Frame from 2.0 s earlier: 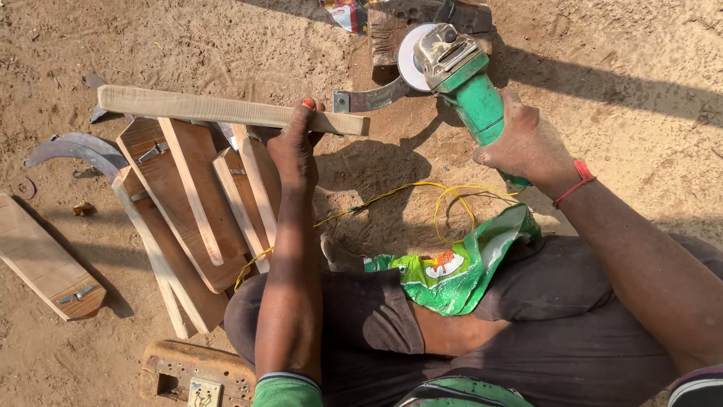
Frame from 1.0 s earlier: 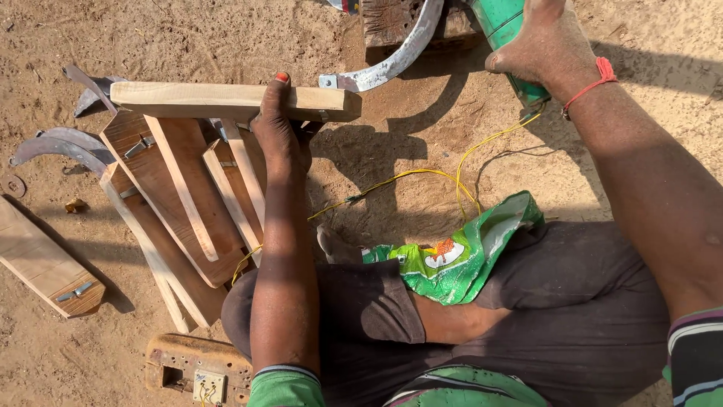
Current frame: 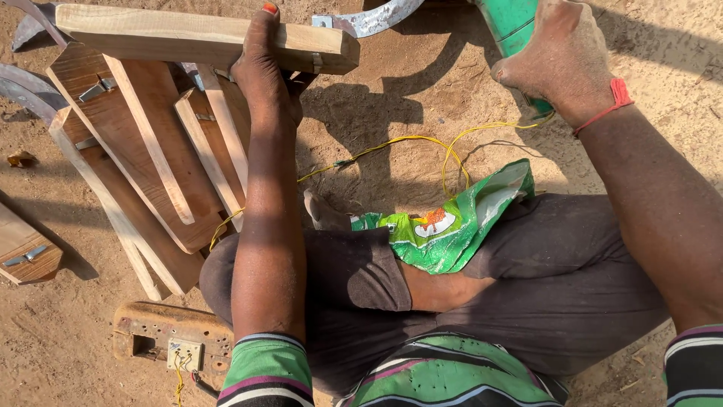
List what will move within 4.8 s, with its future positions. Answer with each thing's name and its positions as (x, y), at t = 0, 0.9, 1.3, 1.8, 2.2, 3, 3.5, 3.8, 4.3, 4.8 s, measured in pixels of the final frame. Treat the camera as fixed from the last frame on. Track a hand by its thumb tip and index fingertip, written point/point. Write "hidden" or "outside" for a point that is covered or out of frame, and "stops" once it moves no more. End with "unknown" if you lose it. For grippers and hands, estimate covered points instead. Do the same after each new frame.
green angle grinder: (514, 25) (532, 5) outside (488, 44) (474, 45) outside (437, 60) (482, 10) outside (481, 70)
wooden board with curved blade: (209, 38) (206, 31) (207, 25) (211, 14) (210, 11) (166, 9) (186, 20) (182, 20) (295, 122) (429, 200)
left hand: (266, 21)/(279, 24) (279, 23)/(290, 22) (295, 23)/(292, 20) (343, 28)/(272, 11) (351, 28)/(281, 7) (308, 33)/(255, 9) (300, 33)/(286, 26) (299, 33)/(286, 25) (381, 101)/(348, 56) (438, 211)/(447, 203)
right hand: (505, 66)/(530, 22) (522, 41)/outside (497, 42)/outside (465, 109)/(487, 69) (453, 110)/(469, 67) (490, 33)/outside (438, 127)/(455, 81) (479, 77)/(507, 24) (536, 65)/(565, 6) (510, 130)/(505, 71)

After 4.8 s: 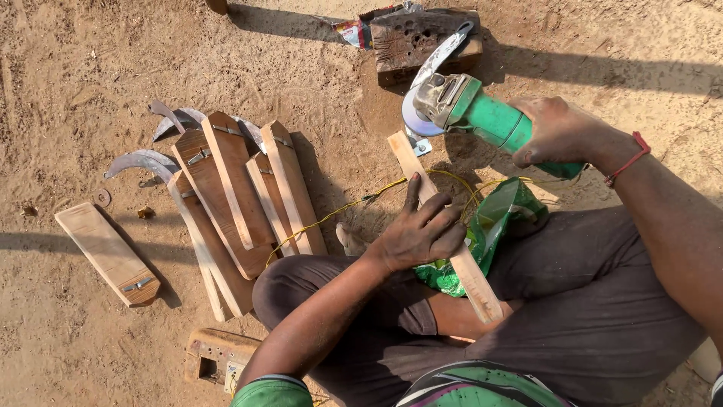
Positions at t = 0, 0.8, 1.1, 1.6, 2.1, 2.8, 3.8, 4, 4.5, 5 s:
green angle grinder: (483, 116) (478, 104) (491, 103) (504, 80) (486, 91) (517, 40) (506, 60) (507, 41) (483, 116) (461, 123)
wooden board with curved blade: (445, 226) (447, 231) (449, 231) (453, 233) (455, 235) (283, 152) (290, 143) (298, 144) (307, 139) (310, 137)
left hand: (457, 237)/(461, 227) (457, 233)/(460, 224) (460, 233)/(463, 224) (466, 235)/(465, 226) (470, 237)/(467, 228) (315, 144)/(282, 131) (292, 133)/(294, 128) (287, 131)/(299, 131) (295, 125)/(300, 125) (299, 125)/(314, 124)
right hand: (518, 163)/(507, 116) (507, 159)/(514, 102) (514, 153)/(523, 98) (509, 136)/(531, 82) (504, 145)/(516, 95) (525, 97)/(543, 59) (508, 111)/(527, 70) (509, 97)/(535, 51) (494, 173)/(514, 119) (485, 176)/(495, 123)

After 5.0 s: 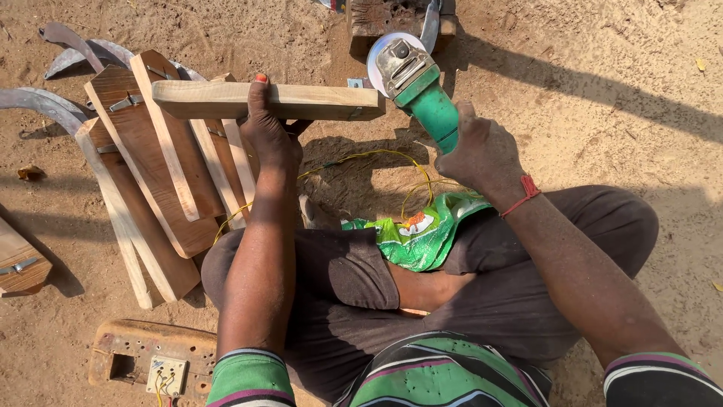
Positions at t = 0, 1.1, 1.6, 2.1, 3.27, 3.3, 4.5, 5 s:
green angle grinder: (429, 104) (438, 105) (446, 88) (460, 38) (441, 97) (440, 100) (496, 36) (455, 107)
wooden board with curved blade: (269, 99) (271, 102) (270, 108) (269, 117) (270, 106) (270, 106) (305, 148) (409, 199)
left hand: (260, 82)/(272, 86) (269, 91)/(274, 86) (258, 95)/(269, 96) (243, 104)/(253, 102) (277, 95)/(249, 88) (279, 95)/(249, 87) (354, 145)/(315, 107) (417, 204)/(424, 191)
right hand: (447, 158)/(459, 108) (439, 157)/(458, 114) (455, 139)/(470, 108) (467, 88)/(484, 46) (444, 141)/(460, 103) (441, 146)/(457, 104) (484, 81)/(502, 41) (472, 155)/(470, 108)

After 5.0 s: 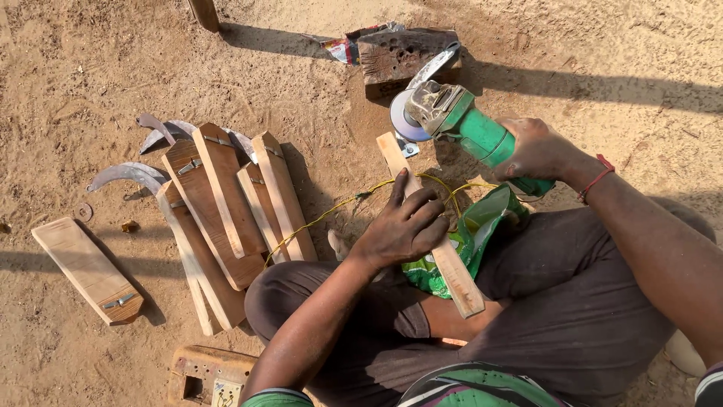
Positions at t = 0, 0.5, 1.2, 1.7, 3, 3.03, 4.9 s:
green angle grinder: (474, 131) (486, 98) (459, 122) (479, 81) (629, 103) (630, 104) (602, 123)
wooden board with curved blade: (430, 226) (429, 226) (287, 160) (280, 152) hidden hidden (371, 82)
left hand: (440, 229)/(443, 217) (436, 223)/(440, 213) (297, 152)/(272, 148) (290, 145)/(267, 139) unknown
right hand: (497, 176)/(492, 130) (497, 144)/(513, 109) (478, 172)/(478, 131) (492, 126)/(506, 88) (640, 89)/(639, 75) (640, 89)/(638, 76) (596, 111)/(589, 103)

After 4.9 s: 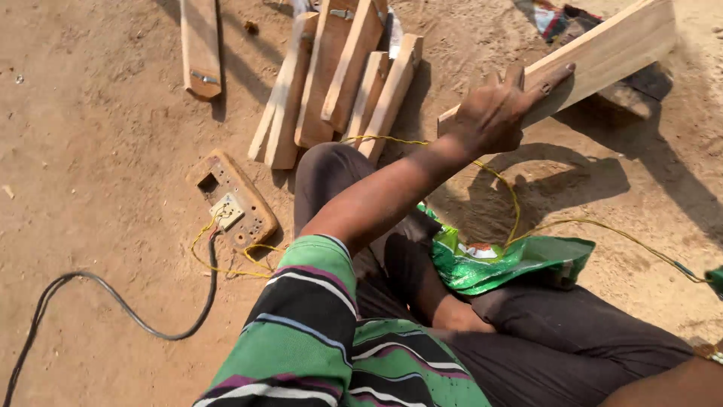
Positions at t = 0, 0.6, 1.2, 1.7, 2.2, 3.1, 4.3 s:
green angle grinder: (716, 280) hidden hidden hidden hidden hidden outside
wooden board with curved blade: (565, 74) (242, 48) stops
wooden board with curved blade: (289, 93) (289, 93) (289, 93) (289, 93) (308, 79) (356, 93) (490, 168)
left hand: (501, 113)/(550, 65) (353, 228)/(367, 129) unknown
right hand: outside/(722, 255) (608, 248)/(609, 239) (572, 241)/(572, 234) (523, 240)/(524, 234) (492, 244)/(494, 239) (568, 249)/(571, 244) (669, 241)/(702, 227)

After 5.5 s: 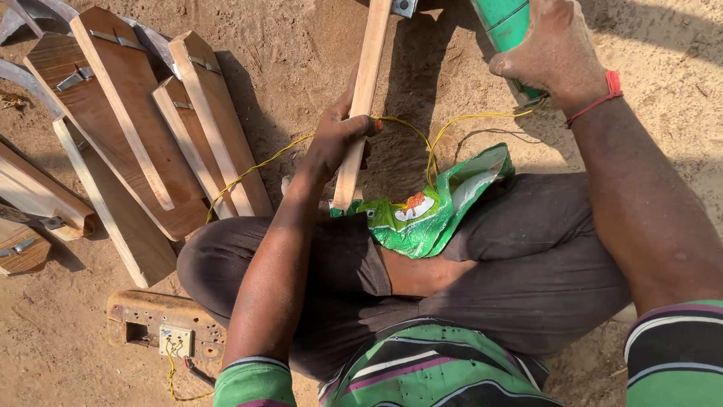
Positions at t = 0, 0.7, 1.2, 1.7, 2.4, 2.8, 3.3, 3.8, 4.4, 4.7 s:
green angle grinder: (505, 23) (501, 29) (502, 29) (495, 19) (478, 6) outside outside outside outside outside
wooden board with curved blade: (363, 99) (356, 97) (354, 96) (353, 95) (353, 87) (367, 87) (367, 87) (372, 87) stops
left hand: (368, 123)/(357, 67) (361, 124)/(356, 77) (360, 121)/(358, 82) (358, 120)/(358, 87) (360, 120)/(355, 74) (375, 124)/(355, 61) (381, 126)/(360, 61) (385, 127)/(361, 63) (384, 130)/(361, 72) (384, 131)/(361, 70)
right hand: (500, 65)/outside (503, 75)/(519, 15) (496, 71)/(513, 7) (495, 70)/outside (489, 70)/outside (494, 68)/outside (492, 61)/outside (486, 54)/outside (485, 43)/outside (489, 33)/outside

